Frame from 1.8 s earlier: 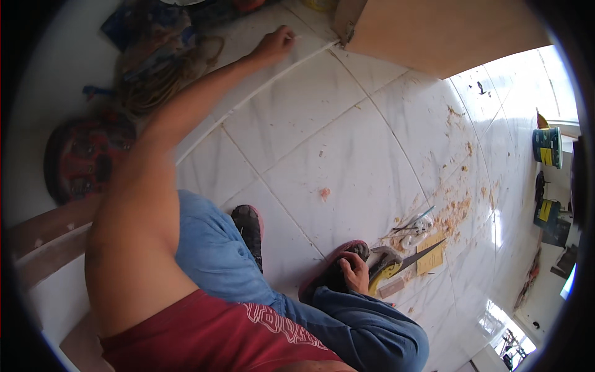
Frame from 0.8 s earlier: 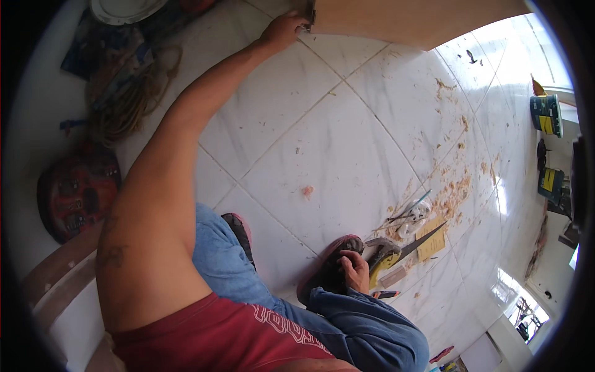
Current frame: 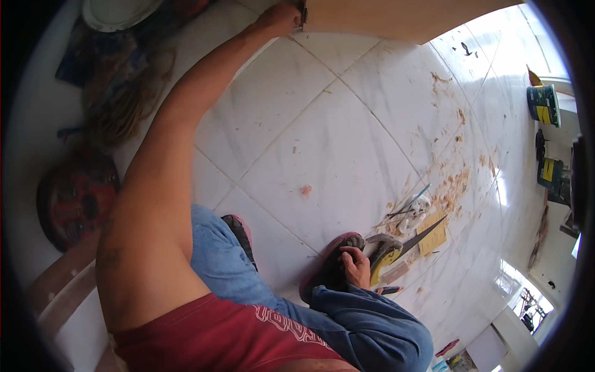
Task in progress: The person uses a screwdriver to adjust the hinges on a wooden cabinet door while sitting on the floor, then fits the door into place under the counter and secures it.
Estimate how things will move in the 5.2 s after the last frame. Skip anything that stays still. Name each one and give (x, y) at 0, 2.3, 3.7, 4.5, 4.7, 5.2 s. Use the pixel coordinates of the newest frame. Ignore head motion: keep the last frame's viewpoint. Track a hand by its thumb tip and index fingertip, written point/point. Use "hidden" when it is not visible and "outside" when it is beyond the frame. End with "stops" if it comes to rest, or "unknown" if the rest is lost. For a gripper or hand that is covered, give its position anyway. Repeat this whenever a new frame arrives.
plywood cabinet door: (404, 16) (404, 16) outside (175, 10) outside outside
small yellow block: hidden (343, 165) (367, 208) stops
left hand: (289, 24)/(292, 24) (329, 169)/(333, 167) unknown
right hand: (345, 253)/(342, 249) (351, 245)/(348, 241) (410, 87)/(409, 89) (433, 99)/(432, 102) (460, 30)/(449, 23) unknown

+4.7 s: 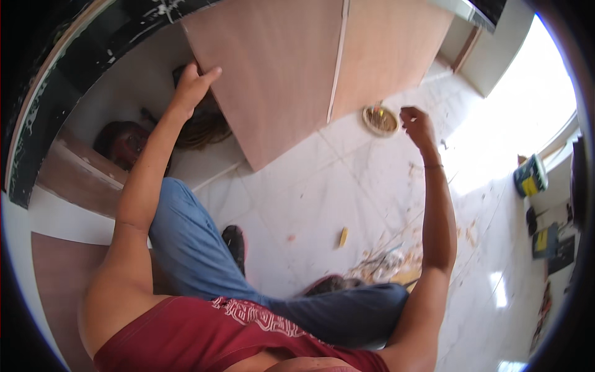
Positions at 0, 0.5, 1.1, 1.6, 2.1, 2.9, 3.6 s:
plywood cabinet door: (271, 74) (277, 70) (268, 79) (278, 66) (264, 73) (237, 62) (240, 68)
left hand: (213, 67)/(207, 57) (212, 64)/(206, 57) (208, 83)/(201, 79) (211, 83)/(204, 66) (220, 90)/(217, 76) (210, 96)/(206, 82) (221, 100)/(221, 93)
right hand: (402, 113)/(399, 111) (535, 178)/(530, 148) (535, 210)/(536, 198) (537, 241)/(538, 233) (539, 235)/(539, 226) (456, 159)/(454, 156) (430, 144)/(428, 143)

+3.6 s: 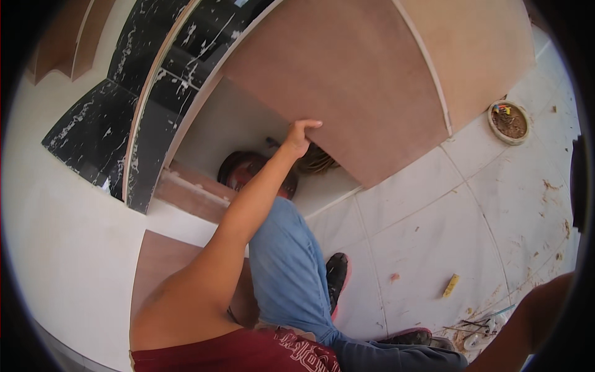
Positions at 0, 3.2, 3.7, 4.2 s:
left hand: (318, 123)/(320, 116) (304, 149)/(305, 146) (308, 148)/(308, 149) (310, 154)/(309, 155)

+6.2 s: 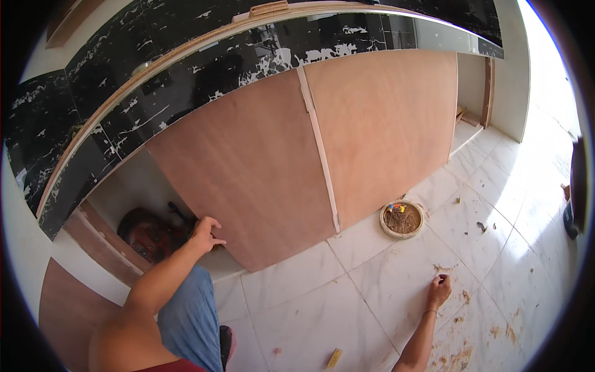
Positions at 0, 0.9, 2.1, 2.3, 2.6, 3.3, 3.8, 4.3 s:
plywood cabinet door: (253, 169) (236, 178) (247, 179) (249, 177) (251, 180) (240, 173) (277, 181) (265, 171)
left hand: (218, 226)/(216, 220) (211, 231)/(208, 217) (192, 200)/(187, 195) (194, 202)/(190, 198) (203, 215)/(201, 211) (204, 252)/(210, 242) (245, 252)/(252, 245) (231, 240)/(236, 232)
right hand: (440, 278)/(440, 277) (439, 277)/(439, 276) (439, 275)/(439, 273) (439, 275)/(439, 273) (439, 275)/(439, 273) (387, 322)/(381, 324) outside (395, 176)/(398, 185)

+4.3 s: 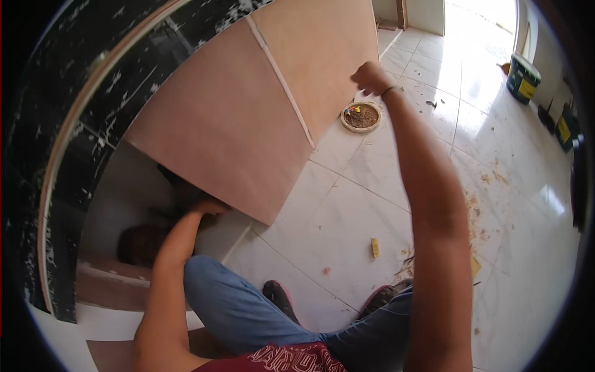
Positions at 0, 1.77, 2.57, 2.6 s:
plywood cabinet door: (228, 126) (220, 128) (234, 139) (234, 139)
left hand: (228, 202)/(227, 194) (212, 194)/(206, 194) (218, 191)/(216, 195) (219, 190)/(218, 194)
right hand: (350, 77)/(355, 83) (374, 130)/(373, 131) (391, 123)/(391, 124) (392, 123)/(392, 125)

